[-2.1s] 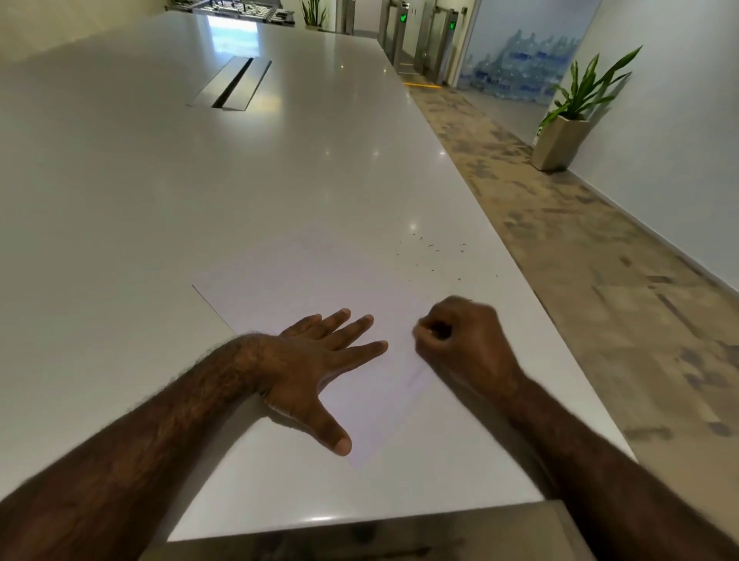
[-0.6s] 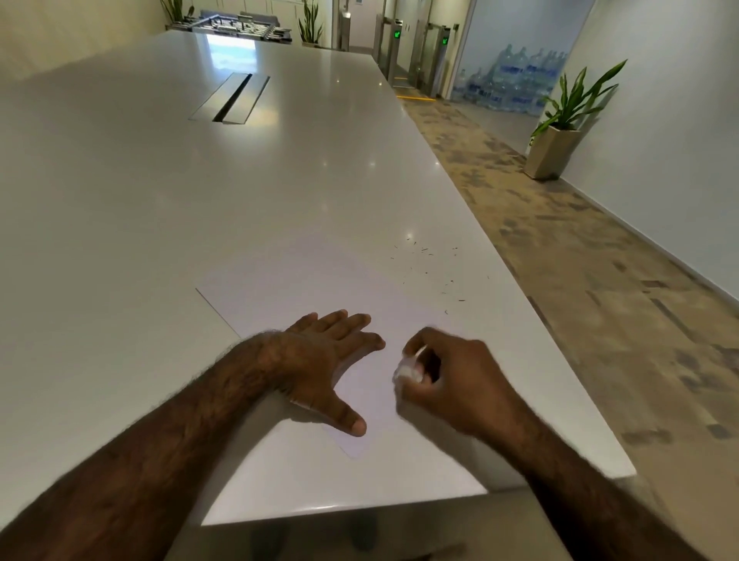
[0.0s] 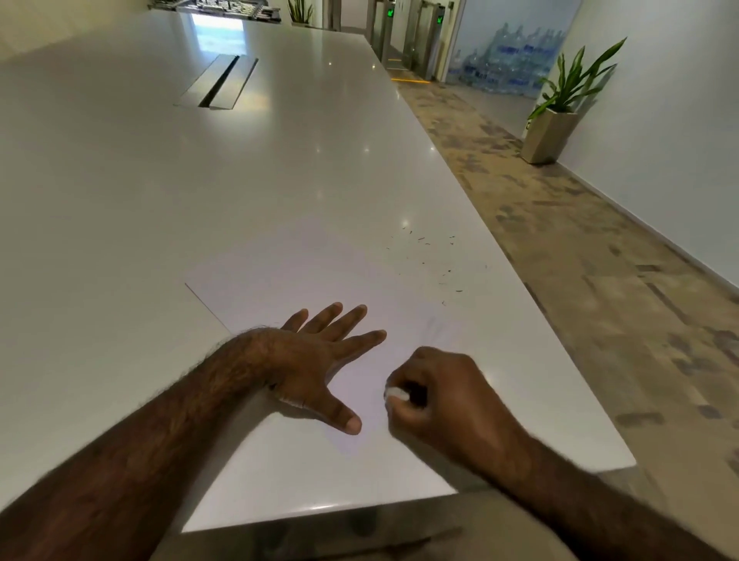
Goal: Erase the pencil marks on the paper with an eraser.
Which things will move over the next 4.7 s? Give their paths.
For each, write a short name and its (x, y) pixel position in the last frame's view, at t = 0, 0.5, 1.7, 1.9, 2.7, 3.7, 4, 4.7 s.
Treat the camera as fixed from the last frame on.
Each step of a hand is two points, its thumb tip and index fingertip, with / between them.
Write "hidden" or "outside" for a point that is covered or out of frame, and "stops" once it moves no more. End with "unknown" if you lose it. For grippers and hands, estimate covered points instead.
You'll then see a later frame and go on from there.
small white eraser: (396, 394) (420, 373) (443, 312) (440, 311) (440, 295) (452, 284) (419, 280) (395, 246)
left hand: (360, 427)/(384, 328) (360, 427)/(384, 327) (360, 427)/(384, 329) (359, 426)/(383, 327) (360, 428)/(383, 325) (360, 427)/(375, 317) (360, 425)/(370, 311) (364, 411)/(370, 311)
right hand: (393, 393)/(390, 395) (414, 374)/(415, 382) (445, 316)/(454, 329) (445, 311)/(453, 322) (438, 297)/(432, 289) (450, 285)/(439, 287) (422, 282)/(410, 286) (398, 244)/(395, 243)

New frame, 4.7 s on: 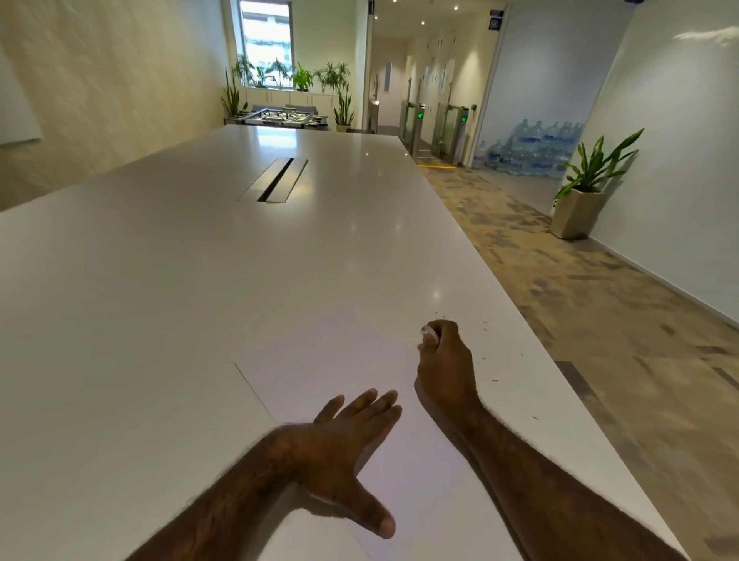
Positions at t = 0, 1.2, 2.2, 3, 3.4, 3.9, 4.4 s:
small white eraser: (428, 334) (411, 349) (406, 346) (384, 389) (433, 340) (439, 335) (443, 331)
left hand: (398, 517)/(404, 401) (310, 369)/(269, 361) (327, 414)/(293, 362) (330, 412)/(300, 332) (330, 413)/(299, 343) (329, 409)/(300, 336) (320, 384)/(293, 356)
right hand: (431, 333)/(428, 331) (416, 347)/(414, 347) (411, 348)/(410, 347) (385, 389)/(382, 396) (433, 346)/(433, 338) (397, 356)/(395, 348) (444, 332)/(441, 328)

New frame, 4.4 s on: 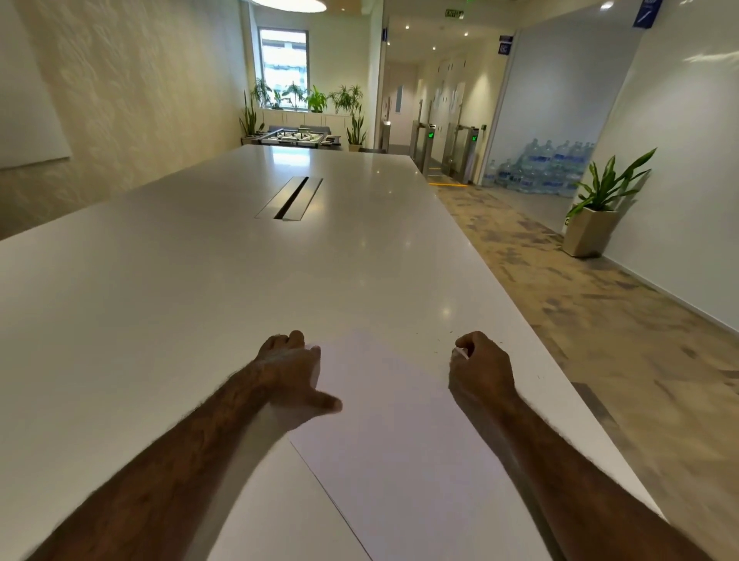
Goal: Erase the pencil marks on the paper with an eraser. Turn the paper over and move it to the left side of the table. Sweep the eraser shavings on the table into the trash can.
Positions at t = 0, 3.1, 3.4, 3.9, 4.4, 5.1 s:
white sheet of paper: (387, 445) (237, 273) (259, 343) (318, 445) (297, 421) (297, 421)
small white eraser: (460, 352) (464, 361) (451, 350) (429, 332) (389, 326) (392, 330)
left hand: (336, 403)/(310, 374) (209, 305)/(208, 302) (203, 351)/(205, 348) (256, 416)/(246, 417) (246, 431)/(225, 432) (460, 372)/(430, 330)
right hand: (460, 352)/(457, 349) (320, 360)/(350, 331) (406, 343)/(429, 315) (427, 338)/(429, 329) (386, 328)/(391, 322) (560, 355)/(555, 363)

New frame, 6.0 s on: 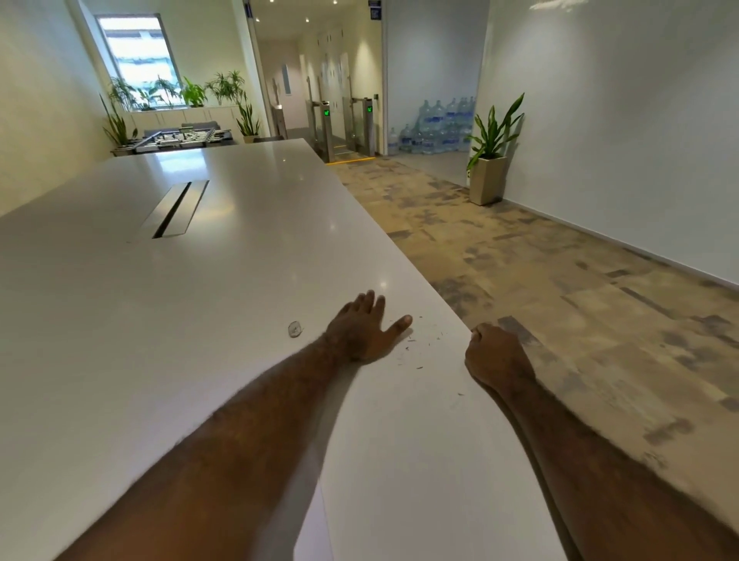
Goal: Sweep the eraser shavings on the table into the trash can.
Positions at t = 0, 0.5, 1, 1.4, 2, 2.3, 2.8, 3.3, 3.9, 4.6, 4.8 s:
dark eraser shavings: (415, 346) (422, 353) (427, 367) (456, 378) (455, 389) hidden hidden hidden hidden (546, 480) (531, 469)
left hand: (411, 320)/(380, 295) (429, 324)/(407, 297) (408, 338)/(386, 306) (443, 389)/(408, 330) (411, 369)/(359, 337) (495, 416)/(450, 353) (468, 373)/(428, 328) (529, 445)/(507, 377) (531, 415)/(486, 357) (521, 484)/(460, 398) (503, 480)/(431, 418)
right hand: (479, 332)/(475, 340) (484, 333)/(478, 336) (487, 342)/(474, 341) (486, 340)/(475, 339) (505, 344)/(495, 346) (535, 373)/(524, 381) (550, 409)/(544, 421) (553, 411)/(546, 430) (546, 412)/(528, 419) stops

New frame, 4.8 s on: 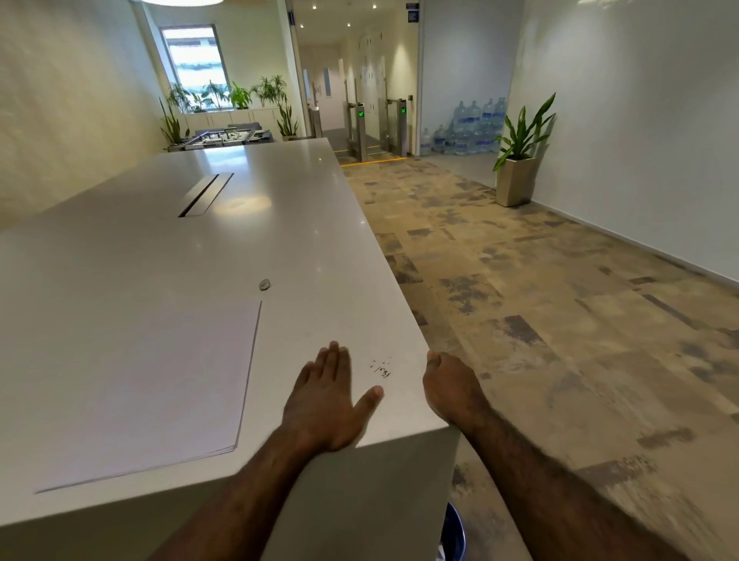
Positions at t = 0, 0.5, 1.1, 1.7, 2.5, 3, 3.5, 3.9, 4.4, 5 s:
dark eraser shavings: (382, 369) (389, 362) (397, 381) (400, 375) hidden hidden (408, 380) stops
blue plastic trash can: (453, 534) (453, 534) (453, 534) (453, 534) (453, 534) (453, 534) (453, 534) (453, 534) (453, 534) (436, 532)
left hand: (376, 386)/(340, 345) (364, 316)/(334, 295) (385, 403)/(347, 349) (408, 350)/(387, 316) (429, 364)/(403, 323) (458, 331)/(435, 305) (526, 332)/(493, 309) (502, 405)/(484, 390) (469, 500)/(448, 490) outside
right hand: (435, 347)/(429, 359) (434, 347)/(430, 360) (437, 349)/(433, 362) (442, 348)/(433, 364) (444, 352)/(438, 362) (465, 354)/(447, 371) (496, 373)/(489, 377) (505, 427)/(506, 437) (494, 489)/(498, 502) (457, 542)/(455, 559)

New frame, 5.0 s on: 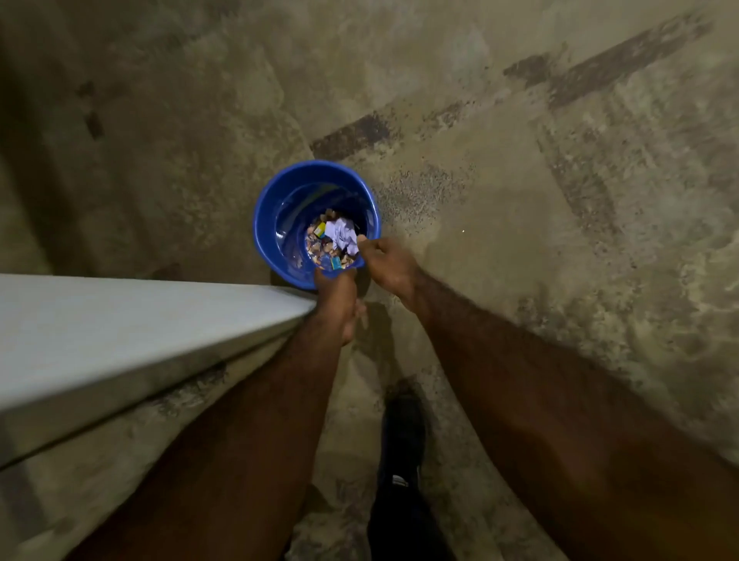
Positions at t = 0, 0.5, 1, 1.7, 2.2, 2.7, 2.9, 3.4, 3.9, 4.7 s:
blue plastic trash can: (318, 226) (319, 222) (294, 185) hidden hidden hidden hidden hidden hidden hidden
left hand: (352, 273)/(331, 264) (340, 267)/(344, 259) (325, 262)/(325, 244) unknown
right hand: (354, 234)/(356, 256) (341, 244)/(332, 261) (308, 222)/(300, 256) unknown

